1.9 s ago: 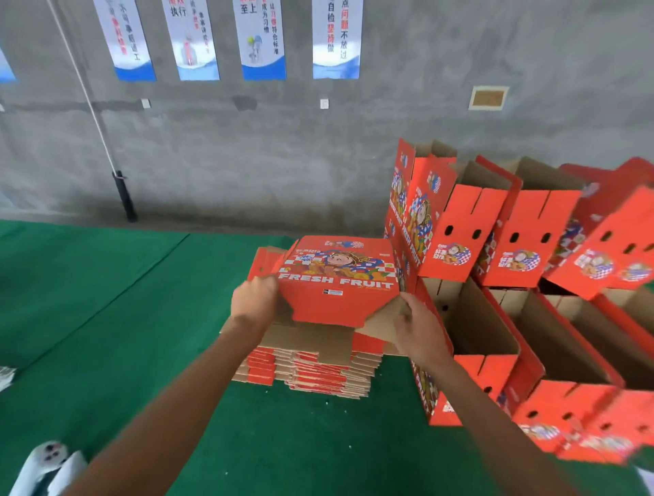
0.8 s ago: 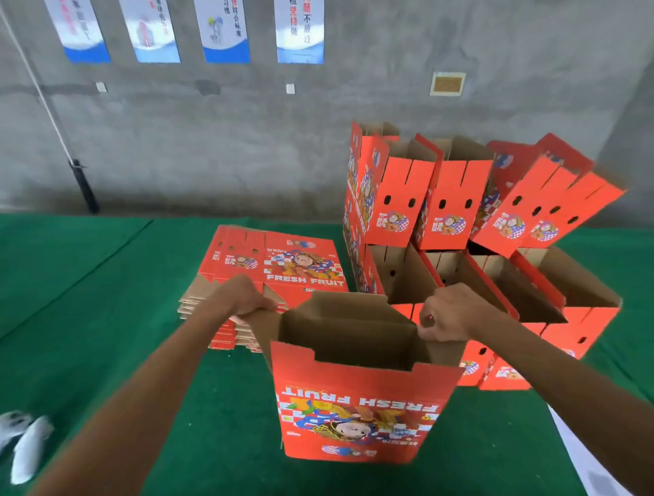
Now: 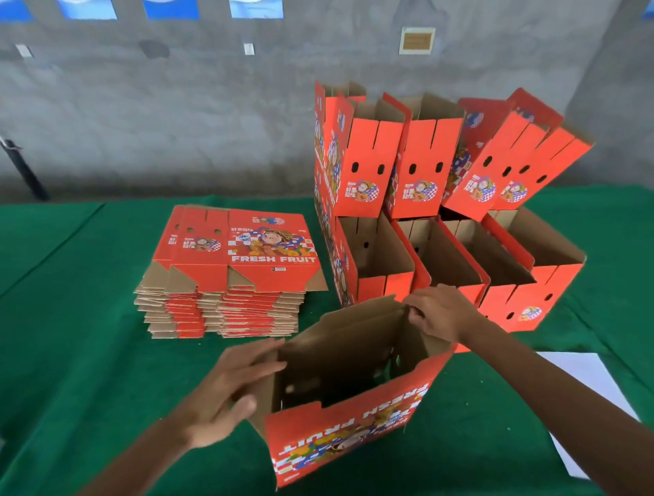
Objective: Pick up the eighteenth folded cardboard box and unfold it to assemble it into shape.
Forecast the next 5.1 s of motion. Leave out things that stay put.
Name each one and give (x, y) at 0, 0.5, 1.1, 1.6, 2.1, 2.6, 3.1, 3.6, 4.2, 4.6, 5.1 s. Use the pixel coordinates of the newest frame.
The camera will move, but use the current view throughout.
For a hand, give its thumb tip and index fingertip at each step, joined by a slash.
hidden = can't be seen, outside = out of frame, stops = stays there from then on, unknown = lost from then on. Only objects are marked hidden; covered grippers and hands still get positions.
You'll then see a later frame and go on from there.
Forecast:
red fresh fruit cardboard box: (347, 394) (355, 393) (355, 378) (353, 376) (351, 364) (350, 367) (349, 370) (355, 374) (338, 384) (289, 360) (352, 196)
left hand: (258, 388)/(288, 363) (287, 443)/(303, 364) (296, 344)/(301, 309) (303, 339)/(313, 293) (291, 324)/(270, 276) (308, 324)/(300, 288) (341, 334)/(303, 297) (322, 311)/(290, 293) (283, 321)/(269, 337) (222, 323)/(223, 344) (320, 209)/(308, 188)
right hand: (413, 308)/(409, 309) (412, 302)/(417, 309) (427, 313)/(420, 327) (412, 299)/(403, 311) (391, 327)/(392, 286) (388, 326)/(390, 282) (376, 335)/(383, 307) (413, 297)/(413, 309) (406, 327)/(408, 382) (365, 287)/(356, 286) (354, 270)/(353, 228)

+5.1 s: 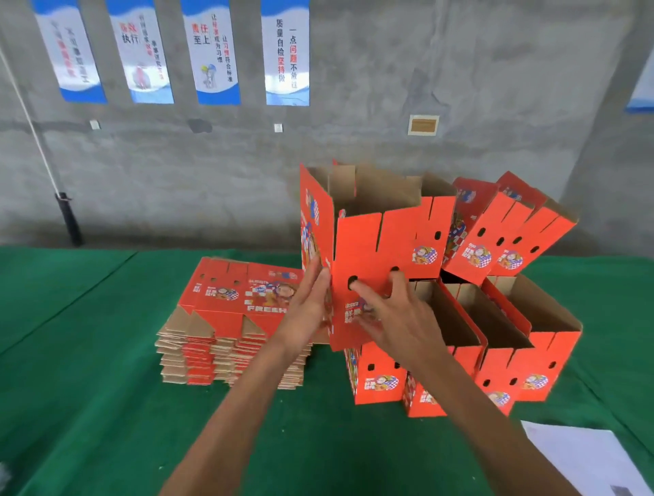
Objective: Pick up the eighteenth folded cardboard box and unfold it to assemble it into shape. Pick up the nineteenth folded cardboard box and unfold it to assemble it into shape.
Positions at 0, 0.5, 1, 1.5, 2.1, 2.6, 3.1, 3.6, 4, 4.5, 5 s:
red fresh fruit cardboard box: (358, 256) (402, 256) (397, 267) stops
red fresh fruit cardboard box: (243, 295) (243, 295) (243, 295) (243, 295) (259, 293) (263, 294) (236, 287) (301, 405) (383, 425) (404, 425) (402, 421)
left hand: (329, 266)/(322, 248) (398, 274)/(377, 256) (394, 286)/(372, 267) (376, 311)/(373, 302) (253, 326)/(220, 304) (237, 315)/(229, 310) (145, 255)/(136, 270) (188, 331)/(197, 322) (286, 357)/(294, 349) (317, 375)/(338, 387) (348, 387)/(348, 356)
right hand: (357, 319)/(357, 282) (397, 312)/(398, 283) (392, 316)/(390, 288) (380, 318)/(376, 312) (333, 335)/(342, 337) (319, 329)/(327, 326) (323, 266)/(322, 251) (364, 310)/(358, 314) (448, 356)/(445, 345) (490, 358)/(482, 352) (487, 356)/(477, 354)

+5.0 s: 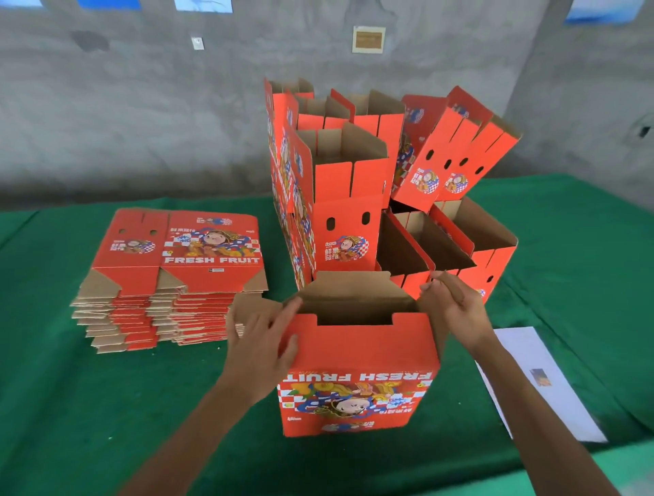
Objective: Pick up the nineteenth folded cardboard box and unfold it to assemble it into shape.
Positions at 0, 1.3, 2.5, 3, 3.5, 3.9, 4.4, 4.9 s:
red fresh fruit cardboard box: (353, 360) (353, 359) (356, 373) (361, 381) (537, 296) (486, 186) (409, 198) (405, 200)
left hand: (296, 334)/(295, 302) (312, 322)/(311, 289) (309, 305)/(306, 309) (315, 308)/(306, 321) (473, 287)/(473, 292) (462, 173)/(474, 182) (439, 185)/(405, 157) (425, 194)/(414, 146)
right hand: (434, 281)/(424, 281) (398, 323)/(410, 291) (425, 315)/(417, 367) (434, 343)/(421, 398) (620, 316)/(621, 286) (490, 274)/(494, 241) (419, 246)/(419, 216) (417, 245)/(417, 213)

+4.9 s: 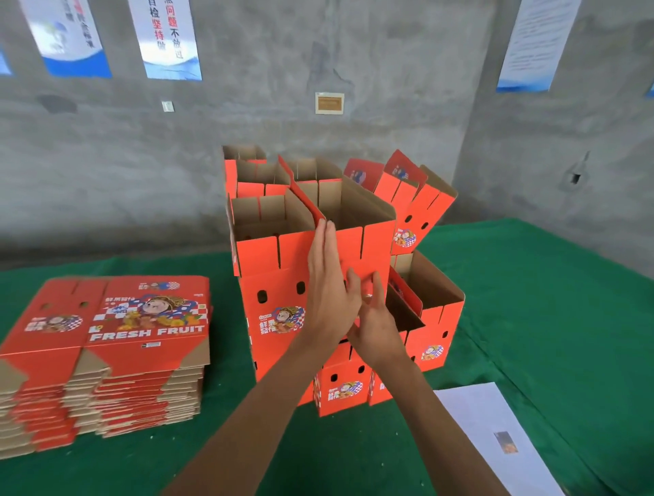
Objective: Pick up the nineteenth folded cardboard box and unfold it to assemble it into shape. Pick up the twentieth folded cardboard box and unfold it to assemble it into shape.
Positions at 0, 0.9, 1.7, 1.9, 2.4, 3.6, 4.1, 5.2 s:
red fresh fruit cardboard box: (347, 261) (367, 252) stops
red fresh fruit cardboard box: (107, 327) (67, 326) (60, 308) (14, 312) outside outside outside outside
left hand: (345, 269)/(329, 223) (85, 358)/(26, 345) (21, 345)/(27, 343) outside outside outside/(100, 467) (141, 439)/(154, 393) (132, 421)/(143, 384)
right hand: (348, 317)/(346, 283) (194, 353)/(219, 351) (172, 337)/(188, 322) (166, 297)/(177, 275) (201, 328)/(216, 341) (302, 377)/(297, 388) (270, 391)/(278, 358) (253, 403)/(258, 367)

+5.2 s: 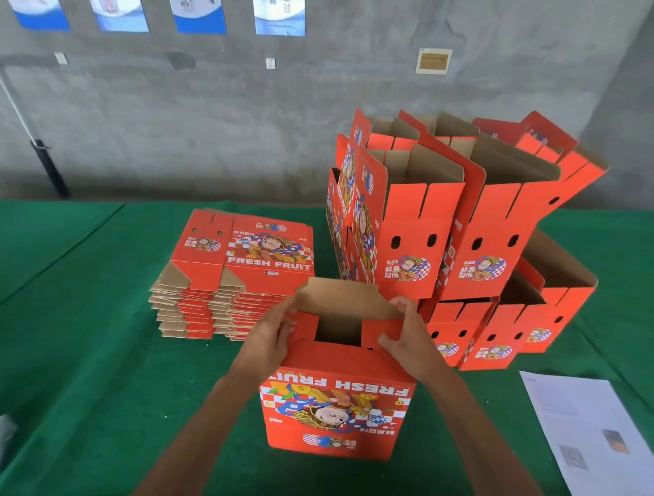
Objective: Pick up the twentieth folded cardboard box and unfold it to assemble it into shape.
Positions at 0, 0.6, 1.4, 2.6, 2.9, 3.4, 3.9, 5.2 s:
red fresh fruit cardboard box: (337, 373) (338, 385) (309, 380) (430, 95) outside (632, 166) (531, 235) (535, 212)
left hand: (287, 323)/(295, 296) (324, 343)/(302, 303) (264, 331)/(260, 326) (364, 119)/(354, 92) outside outside (611, 241)/(585, 212) (380, 304)/(380, 294)
right hand: (379, 335)/(388, 305) (358, 347)/(379, 329) (378, 334)/(374, 381) (413, 230)/(421, 180) outside outside (588, 296)/(590, 263) (403, 316)/(394, 310)

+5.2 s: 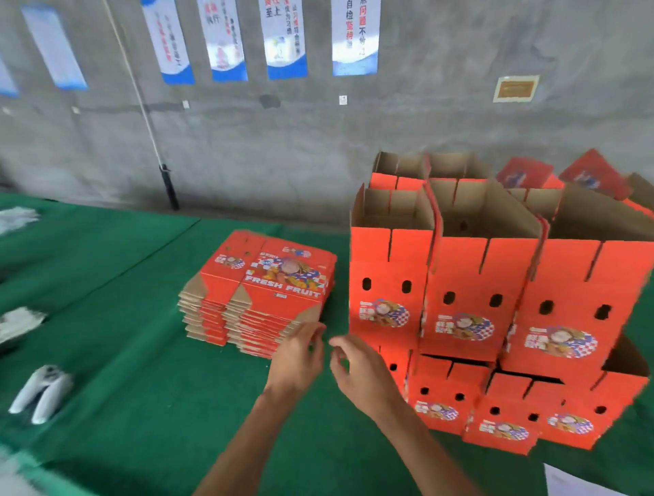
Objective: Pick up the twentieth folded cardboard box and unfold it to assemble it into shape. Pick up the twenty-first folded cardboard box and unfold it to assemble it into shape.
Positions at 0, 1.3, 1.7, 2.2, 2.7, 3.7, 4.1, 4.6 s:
red fresh fruit cardboard box: (266, 274) (269, 271) (252, 274) (240, 312) (362, 417) (404, 447) (411, 442) (411, 440)
left hand: (318, 339)/(323, 330) (198, 292)/(204, 277) (149, 251)/(150, 252) (87, 241)/(106, 240) (266, 329)/(268, 338) (311, 429)/(343, 402) (363, 404)/(376, 364) (370, 393)/(371, 339)
right hand: (335, 355)/(329, 347) (277, 297)/(286, 295) (276, 262)/(274, 258) (282, 239)/(285, 247) (452, 362)/(434, 376) (543, 419)/(536, 429) (519, 410)/(513, 407) (458, 424)/(467, 390)

